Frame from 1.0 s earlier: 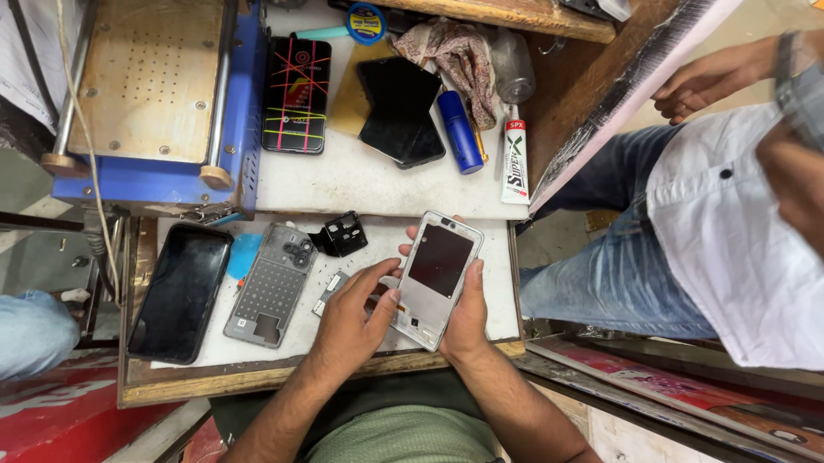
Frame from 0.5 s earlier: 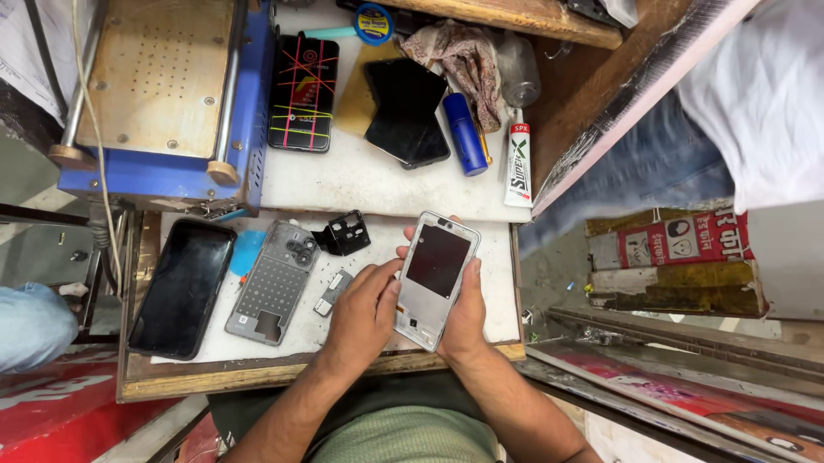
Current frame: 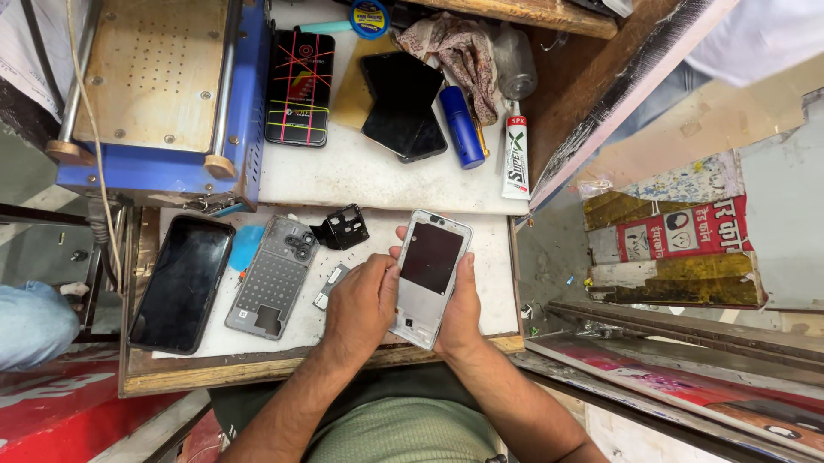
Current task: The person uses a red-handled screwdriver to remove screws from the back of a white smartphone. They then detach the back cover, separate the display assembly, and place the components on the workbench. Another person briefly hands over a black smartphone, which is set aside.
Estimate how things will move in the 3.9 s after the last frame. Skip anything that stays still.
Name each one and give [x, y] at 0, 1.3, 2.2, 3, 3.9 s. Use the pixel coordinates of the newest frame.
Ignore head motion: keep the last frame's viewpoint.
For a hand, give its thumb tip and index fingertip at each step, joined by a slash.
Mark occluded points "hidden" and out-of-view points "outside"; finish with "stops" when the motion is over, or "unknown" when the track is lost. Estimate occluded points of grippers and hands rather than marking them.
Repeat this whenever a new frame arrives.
left hand: [396, 271]/[392, 266] [394, 286]/[393, 272] [391, 283]/[389, 272] [393, 289]/[393, 271] [397, 280]/[393, 279]
right hand: [474, 255]/[419, 228] [479, 261]/[448, 213] [473, 261]/[438, 216] [475, 253]/[437, 213] [478, 259]/[431, 222]

